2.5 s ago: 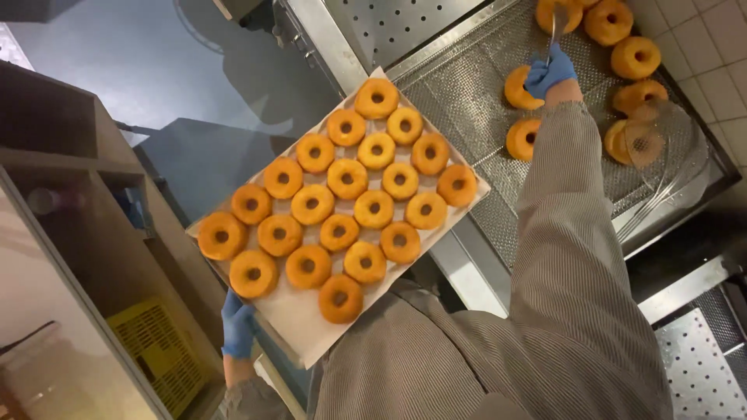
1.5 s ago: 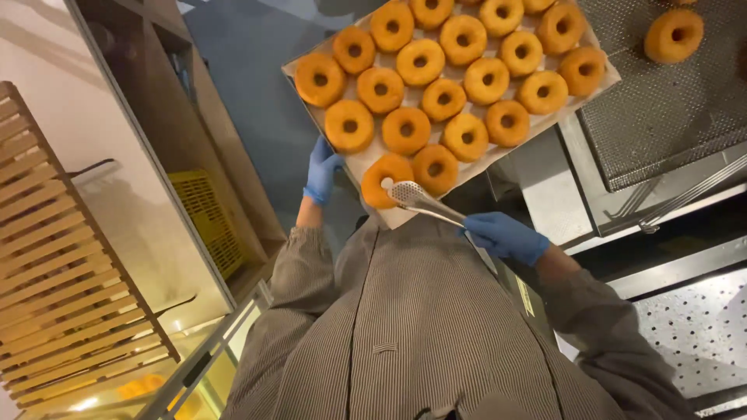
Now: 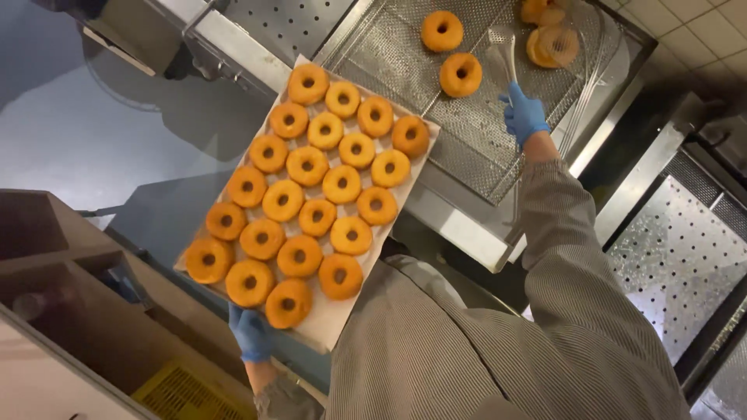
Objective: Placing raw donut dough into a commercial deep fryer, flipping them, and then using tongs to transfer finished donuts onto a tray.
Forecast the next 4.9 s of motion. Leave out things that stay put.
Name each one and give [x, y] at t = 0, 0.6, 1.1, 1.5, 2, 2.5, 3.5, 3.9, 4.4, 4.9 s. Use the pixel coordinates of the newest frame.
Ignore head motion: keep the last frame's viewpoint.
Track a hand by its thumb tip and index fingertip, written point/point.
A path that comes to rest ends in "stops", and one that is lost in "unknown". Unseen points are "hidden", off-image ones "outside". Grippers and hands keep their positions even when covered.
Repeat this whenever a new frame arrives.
paper-lined tray of donuts: [309, 201] [305, 209] [311, 211] [320, 182] [292, 210] [287, 204] [325, 160] [224, 127] outside outside
metal tongs: [509, 64] [493, 26] [511, 9] [426, 168] [352, 318] [383, 284] hidden hidden hidden hidden
fried ring donut: [288, 303] [285, 311] [289, 312] [295, 282] [281, 281] [272, 268] [298, 246] [211, 234] [35, 156] outside
light golden ring donut: outside outside outside [381, 139] [303, 311] [307, 292] [331, 270] [252, 254] [87, 147] outside
left hand: [253, 309]/[245, 289] [251, 319]/[242, 295] [254, 316]/[246, 296] [258, 286]/[251, 272] [244, 292]/[231, 268] [236, 281]/[226, 261] [263, 253]/[252, 228] [170, 250]/[157, 224] outside outside
right hand: [511, 83]/[498, 100] [493, 29]/[485, 47] [510, 21]/[502, 34] [460, 188]/[463, 198] [390, 330]/[393, 336] [422, 296]/[422, 289] [430, 166]/[408, 166] [348, 121]/[339, 124] outside outside

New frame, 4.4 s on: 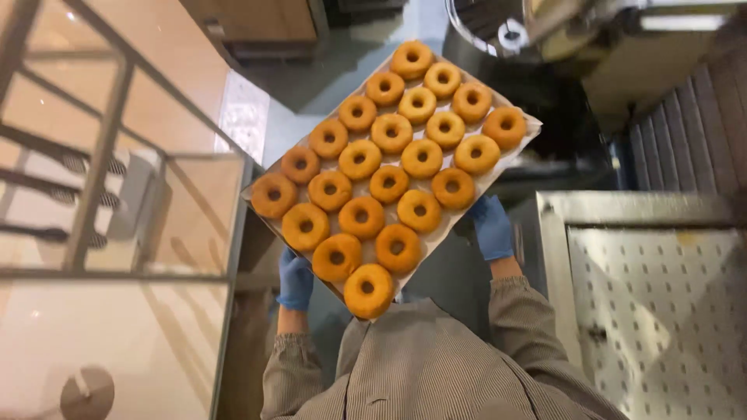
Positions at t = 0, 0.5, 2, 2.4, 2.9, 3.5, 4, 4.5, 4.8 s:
paper-lined tray of donuts: [389, 175] [348, 14] outside outside outside hidden hidden hidden hidden
fried ring donut: [336, 258] [327, 97] outside outside hidden hidden hidden hidden hidden
light golden ring donut: [368, 291] [361, 118] outside outside hidden hidden hidden hidden hidden
left hand: [304, 257]/[303, 229] [298, 98]/[291, 80] outside/[287, 0] outside outside [444, 60]/[441, 63] [415, 151]/[433, 164] [449, 341]/[450, 337] [501, 405]/[491, 383]
right hand: [494, 195]/[476, 188] outside/[430, 2] outside outside outside [405, 106]/[406, 108] [446, 164]/[461, 157] [470, 344]/[480, 333] [520, 398]/[521, 368]

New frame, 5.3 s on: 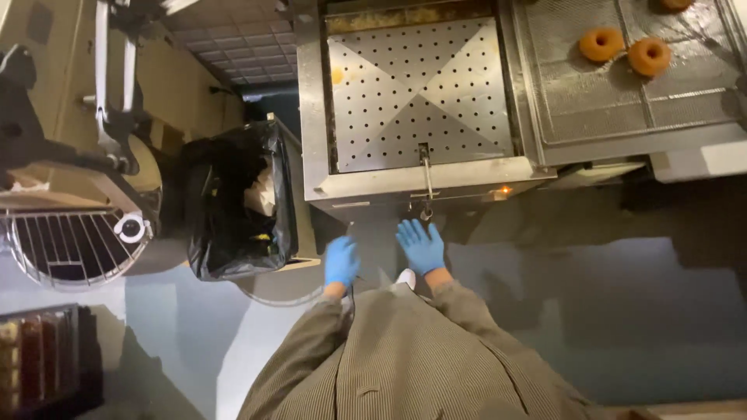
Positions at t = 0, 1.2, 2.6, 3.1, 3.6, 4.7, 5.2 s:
perforated metal fryer lid: [418, 96] [425, 64] hidden hidden hidden hidden hidden
long-handled mesh skimmer: hidden hidden hidden hidden hidden outside [706, 42]
left hand: [358, 255]/[355, 243] [229, 274]/[236, 279] [294, 240]/[295, 245] [357, 328]/[363, 332] [391, 331]/[384, 330] [533, 234]/[527, 234] [532, 231]/[530, 233]
right hand: [432, 221]/[413, 216] [439, 174]/[454, 177] unknown

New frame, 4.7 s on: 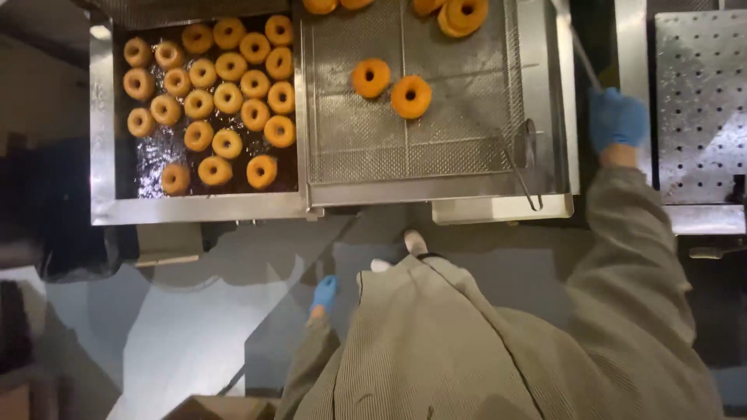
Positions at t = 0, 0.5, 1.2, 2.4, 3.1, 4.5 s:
long-handled mesh skimmer: [578, 47] [423, 107] [406, 32] [288, 127] [190, 142] [164, 142]
fried ring donut: [371, 78] [371, 78] [358, 38] [239, 59] stops
fried ring donut: [411, 97] [411, 97] [416, 38] [291, 55] stops
scoopful of fried donuts: [263, 134] [263, 134] [263, 134] [208, 153] [87, 157] [37, 172]
left hand: [338, 273]/[340, 271] [343, 269]/[347, 269] [298, 305]/[283, 307] [130, 285]/[130, 285] [87, 263]/[94, 282] [44, 283]/[46, 283]
right hand: [593, 89]/[604, 107] [553, 145]/[567, 151] [506, 87]/[523, 97] [346, 203]/[357, 203] [258, 217]/[256, 226] [225, 201]/[224, 205]

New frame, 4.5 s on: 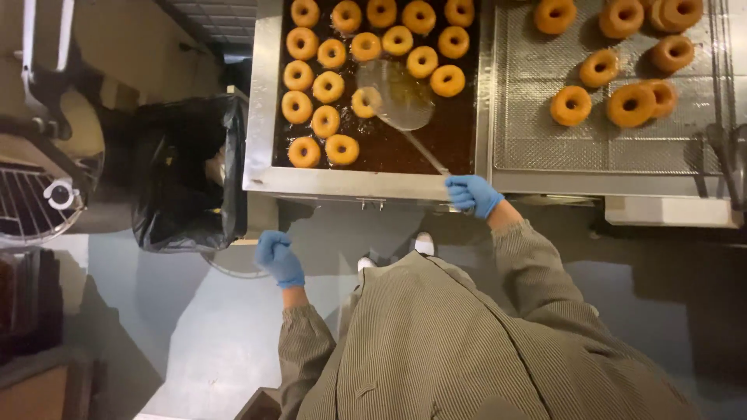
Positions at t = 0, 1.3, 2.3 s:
long-handled mesh skimmer: [399, 107] [576, 90] [401, 117]
scoopful of golden donuts: [418, 49] [589, 66] [624, 76]
left hand: [280, 242]/[287, 242] [283, 202]/[283, 197] [276, 261]/[289, 259]
right hand: [449, 179]/[452, 184] [542, 174]/[546, 187] [458, 182]/[457, 188]

